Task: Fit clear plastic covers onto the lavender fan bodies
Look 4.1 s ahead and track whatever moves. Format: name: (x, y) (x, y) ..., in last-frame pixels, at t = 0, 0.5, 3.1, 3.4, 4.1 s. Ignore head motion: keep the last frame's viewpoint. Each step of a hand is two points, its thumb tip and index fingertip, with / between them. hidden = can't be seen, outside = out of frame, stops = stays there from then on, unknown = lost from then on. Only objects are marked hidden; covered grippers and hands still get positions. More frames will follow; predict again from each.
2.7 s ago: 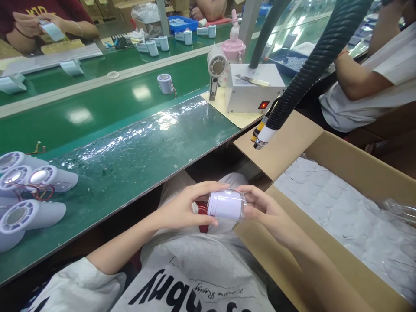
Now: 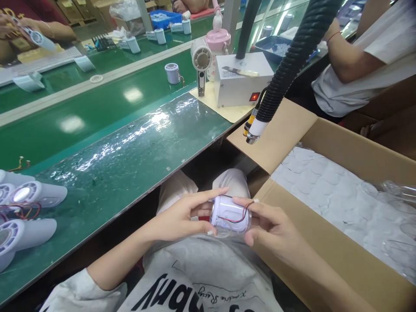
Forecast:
lavender fan body: (230, 214) (228, 216) (147, 91) stops
clear plastic cover: (233, 215) (230, 217) (148, 93) stops
lavender fan body: hidden hidden (103, 164) (148, 167) (207, 199)
left hand: (221, 236)/(233, 190) (220, 246)/(231, 193) (66, 161)/(66, 159) (154, 163)/(154, 159) (208, 199)/(218, 193)
right hand: (238, 235)/(230, 202) (233, 235)/(238, 194) unknown

